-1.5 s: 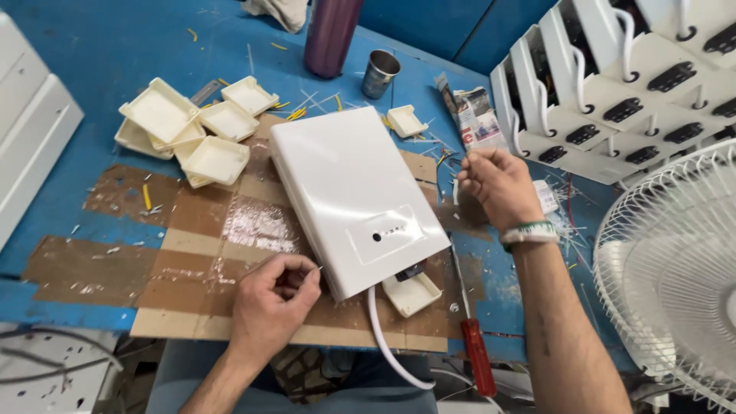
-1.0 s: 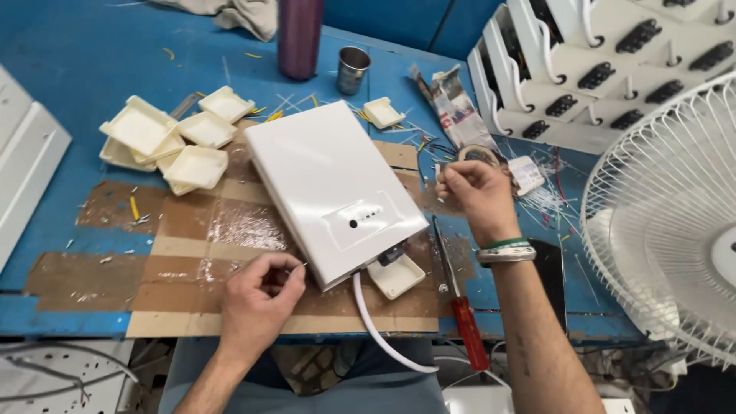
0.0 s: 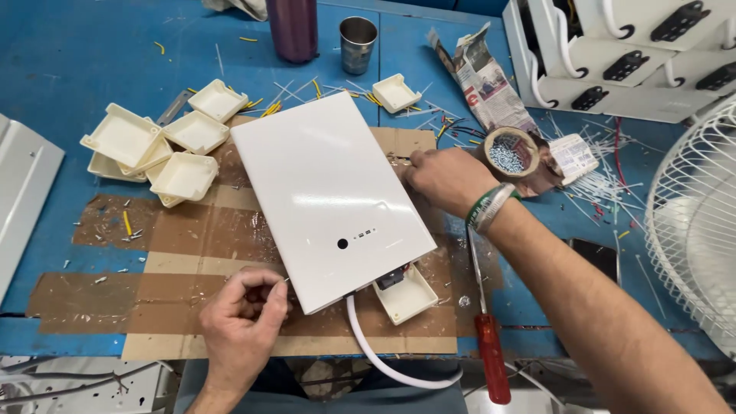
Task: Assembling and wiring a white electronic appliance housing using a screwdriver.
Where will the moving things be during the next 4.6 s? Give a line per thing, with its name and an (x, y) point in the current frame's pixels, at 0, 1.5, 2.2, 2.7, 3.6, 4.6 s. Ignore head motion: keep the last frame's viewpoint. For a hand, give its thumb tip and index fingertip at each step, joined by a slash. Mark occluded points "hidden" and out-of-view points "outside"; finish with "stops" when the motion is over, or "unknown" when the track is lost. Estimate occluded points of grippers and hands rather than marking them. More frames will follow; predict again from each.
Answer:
small metal screw: (284, 279) (312, 403) (298, 363) (289, 362) (301, 366) (294, 367)
left hand: (281, 286)/(277, 281) outside (273, 391)/(277, 380) (265, 387)/(272, 377) (275, 386)/(283, 369) (283, 381)/(271, 369)
right hand: (426, 182)/(421, 178) (324, 412)/(322, 397) (316, 376)/(303, 362) (309, 372)/(296, 362) (316, 375)/(310, 353) (312, 366)/(313, 363)

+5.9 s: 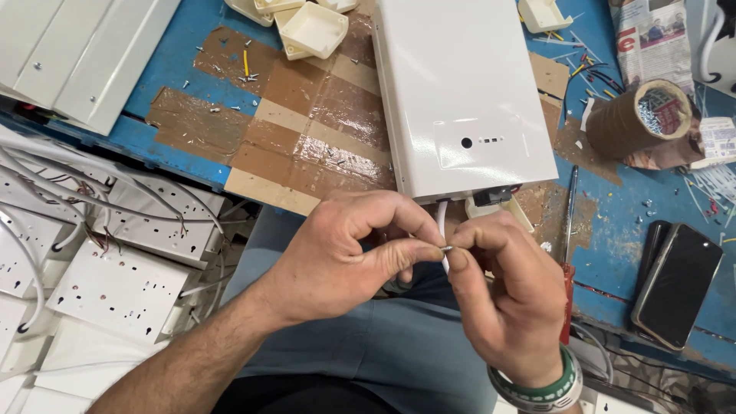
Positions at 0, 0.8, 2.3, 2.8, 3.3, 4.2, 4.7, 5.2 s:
small metal screw: (445, 247) (443, 234) (426, 244) hidden hidden hidden (441, 252) (442, 259)
left hand: (431, 251)/(432, 242) (413, 237)/(422, 226) (416, 247)/(417, 240) (421, 240)/(422, 238) (419, 229)/(421, 239) (436, 244)/(423, 248) (427, 245)/(422, 248) (427, 263)/(430, 250)
right hand: (448, 251)/(457, 245) (444, 247)/(445, 232) (428, 263)/(434, 240) (428, 251)/(439, 237) (427, 257)/(438, 242) (435, 264)/(438, 250) (446, 263)/(447, 250) (445, 263)/(449, 252)

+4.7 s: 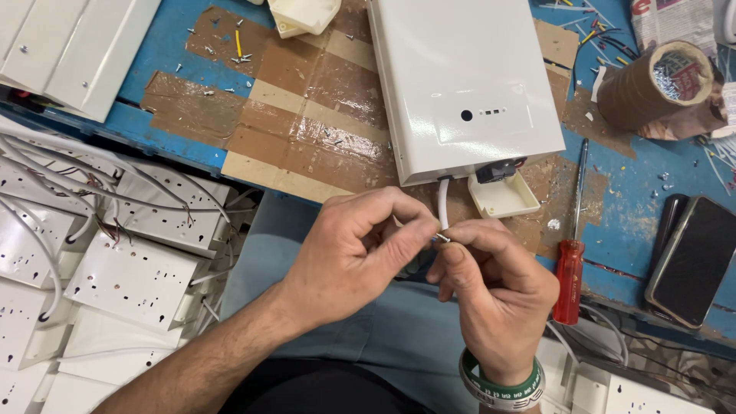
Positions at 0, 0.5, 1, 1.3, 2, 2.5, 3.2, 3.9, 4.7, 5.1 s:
red-handled screwdriver: (573, 239) (573, 239) (573, 239) (573, 239) (573, 239) (573, 239) (573, 239) (580, 243) (525, 345) (529, 343)
cream plastic terminal cover: (505, 194) (505, 194) (505, 194) (505, 194) (505, 194) (505, 194) (524, 178) (526, 161) stops
small metal screw: (443, 237) (443, 245) (439, 243) (434, 243) (478, 256) (474, 245) (506, 215) (493, 206) (480, 204) (480, 207)
left hand: (427, 230)/(422, 233) (428, 248)/(431, 235) (426, 243)/(430, 243) (426, 244)/(424, 240) (467, 258)/(472, 262) (461, 243)/(470, 247) (496, 221)/(500, 216) (483, 207)/(492, 208) (466, 198)/(483, 204) (466, 199)/(481, 205)
right hand: (449, 249)/(450, 234) (447, 249)/(452, 237) (441, 247)/(453, 237) (440, 250)/(449, 241) (508, 269)/(520, 265) (560, 266)/(596, 253) (528, 217)/(550, 185) (566, 265)/(605, 245) (535, 376)/(541, 340) (539, 373)/(543, 337)

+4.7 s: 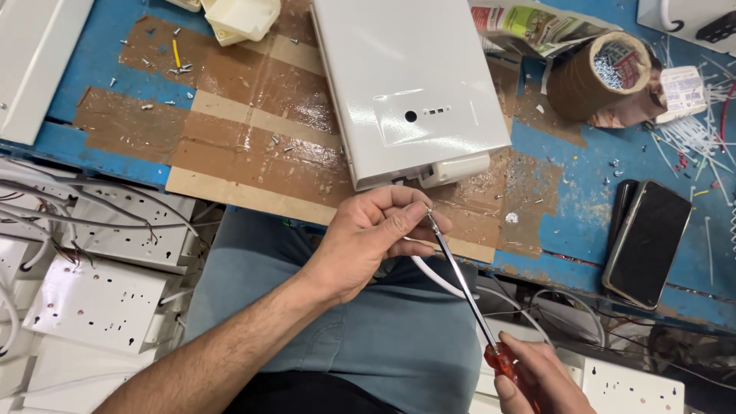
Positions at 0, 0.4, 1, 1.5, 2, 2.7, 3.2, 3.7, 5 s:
red-handled screwdriver: (492, 343) (495, 341) (476, 336) (484, 330) (491, 327) (499, 319) (496, 314) (482, 311) (485, 308)
cream plastic terminal cover: (455, 170) (455, 170) (455, 170) (455, 170) (465, 172) (472, 177) (472, 174) (460, 179) (460, 179)
small metal screw: (428, 210) (428, 213) (433, 199) (451, 188) (458, 190) (460, 193) (457, 188) (445, 184) (444, 183)
left hand: (414, 205)/(432, 210) (414, 206)/(430, 212) (424, 217)/(437, 216) (427, 189)/(449, 189) (432, 202)/(439, 174) (435, 207)/(440, 181) (436, 207)/(440, 177) (445, 208)/(470, 224) (450, 208)/(466, 219)
right hand: (498, 374)/(504, 338) (501, 372)/(504, 336) (496, 362)/(476, 336) (499, 356)/(487, 330) (504, 351)/(493, 325) (509, 342)/(502, 316) (500, 336)/(499, 309) (500, 329)/(464, 321) (487, 346)/(507, 320)

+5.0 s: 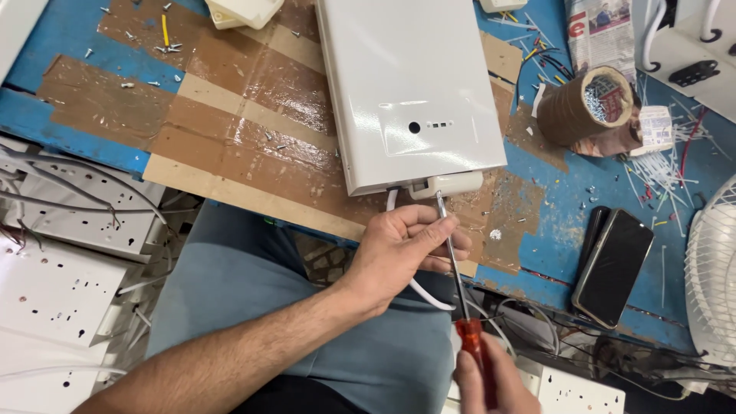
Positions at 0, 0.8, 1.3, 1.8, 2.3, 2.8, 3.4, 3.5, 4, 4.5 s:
red-handled screwdriver: (466, 319) (468, 320) (473, 320) (477, 319) (467, 322) (493, 336) (488, 331) (489, 329) (494, 328) (482, 329)
small metal screw: (439, 194) (440, 195) (443, 196) (446, 198) (440, 198) (458, 209) (450, 209) (453, 209) (453, 206) (446, 204)
left hand: (448, 222)/(461, 234) (449, 225)/(462, 238) (450, 226)/(462, 239) (453, 226)/(465, 242) (445, 226)/(459, 236) (438, 227)/(443, 215) outside outside outside outside
right hand: (473, 359)/(490, 334) (484, 355)/(456, 339) (463, 353)/(473, 332) (482, 350)/(483, 333) (480, 351)/(480, 331) (489, 361)/(507, 343) (506, 350)/(488, 342) (513, 352)/(480, 350) (518, 351)/(484, 347) (498, 352)/(476, 351)

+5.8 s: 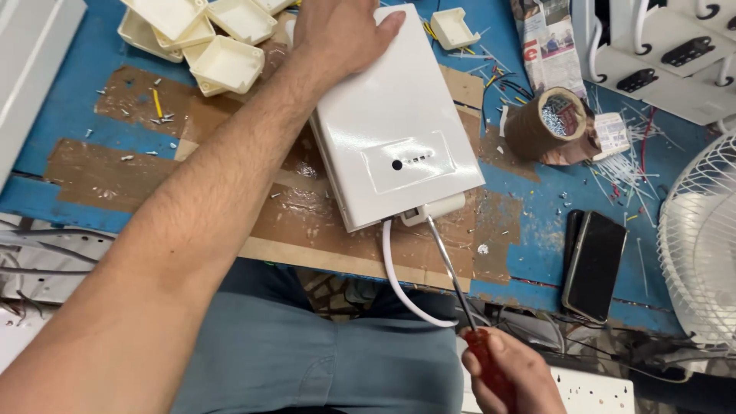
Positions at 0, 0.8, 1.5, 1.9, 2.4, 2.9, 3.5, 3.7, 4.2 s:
red-handled screwdriver: (474, 328) (475, 329) (469, 324) (478, 326) (485, 331) (475, 324) (483, 320) (487, 321) (506, 346)
cream plastic terminal cover: (435, 208) (435, 208) (435, 208) (435, 208) (435, 208) (435, 208) (456, 196) (460, 197) (462, 202)
small metal screw: (429, 217) (427, 216) (428, 214) (431, 216) (440, 212) (432, 210) (444, 208) (449, 214) (460, 234)
left hand: (400, 20)/(370, 19) (397, 19)/(371, 18) (398, 19)/(371, 16) (398, 21)/(376, 6) (468, 271)/(467, 276) (451, 248)/(461, 265) (448, 249)/(426, 199) (450, 242)/(428, 201) (449, 235)/(427, 199)
right hand: (489, 343)/(476, 334) (484, 345)/(497, 333) (498, 337)/(463, 334) (469, 342)/(472, 320) (476, 354)/(491, 326) (473, 354)/(494, 325) (487, 346)/(482, 320) (486, 343)/(505, 324) (511, 346)/(501, 351)

